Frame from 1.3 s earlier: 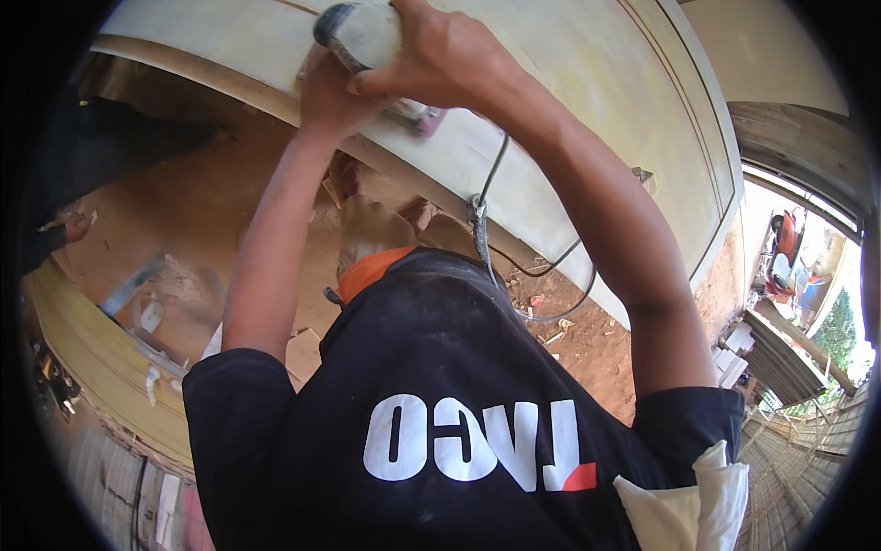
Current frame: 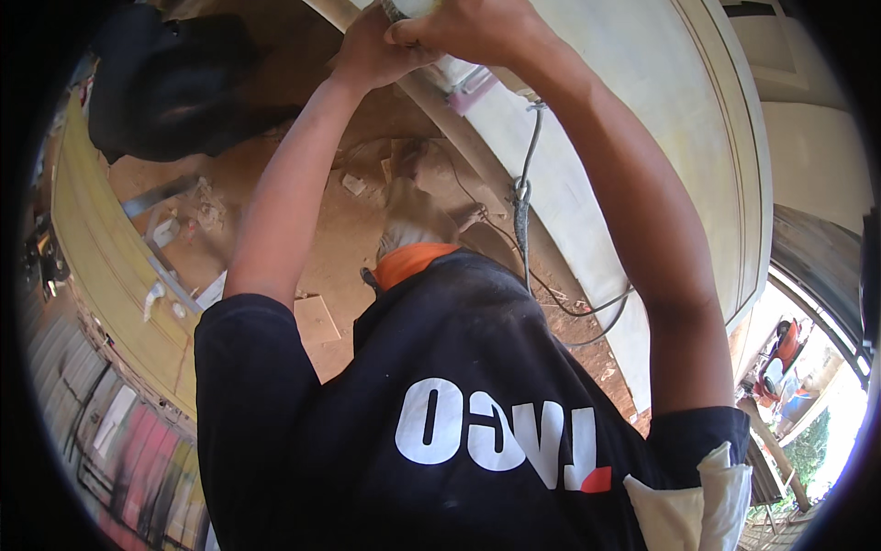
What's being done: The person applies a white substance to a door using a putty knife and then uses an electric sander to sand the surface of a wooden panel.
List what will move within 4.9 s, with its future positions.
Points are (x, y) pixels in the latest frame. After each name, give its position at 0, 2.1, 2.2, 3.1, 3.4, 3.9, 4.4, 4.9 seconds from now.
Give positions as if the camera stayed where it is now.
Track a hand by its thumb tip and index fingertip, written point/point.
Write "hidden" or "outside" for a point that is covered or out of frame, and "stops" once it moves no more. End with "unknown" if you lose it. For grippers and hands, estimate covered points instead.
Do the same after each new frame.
grey corded electric sander: (443, 50) (596, 254) (593, 245) (601, 255) (606, 244) (529, 110) outside (537, 93)
left hand: (439, 56)/(419, 11) (593, 278)/(610, 231) (592, 274)/(605, 223) (594, 274)/(615, 231) (601, 254)/(616, 213) (546, 135)/(550, 80) outside (549, 131)/(540, 67)
right hand: (402, 37)/outside (589, 294)/(631, 254) (586, 285)/(629, 245) (596, 294)/(637, 258) (599, 282)/(639, 240) (530, 153)/(570, 99) outside (525, 121)/(573, 74)

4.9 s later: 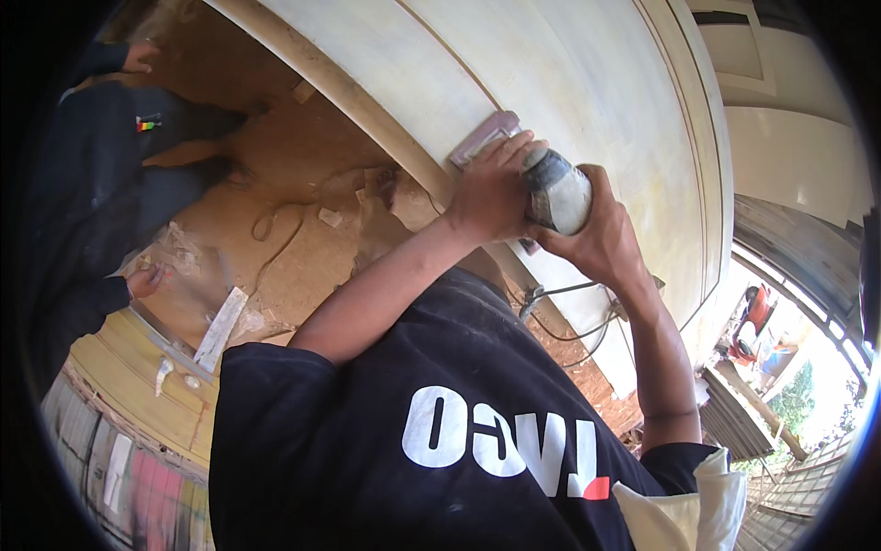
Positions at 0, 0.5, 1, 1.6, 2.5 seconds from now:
grey corded electric sander: (542, 187) (471, 83) (541, 227) (514, 165) (630, 171)
left hand: (549, 214)/(542, 151) (463, 75)/(456, 21) (541, 237)/(550, 195) (529, 204)/(531, 133) (608, 171)/(624, 146)
right hand: (539, 230)/(577, 173) (447, 44)/(505, 13) (536, 271)/(573, 216) (508, 213)/(556, 161) (624, 197)/(651, 194)

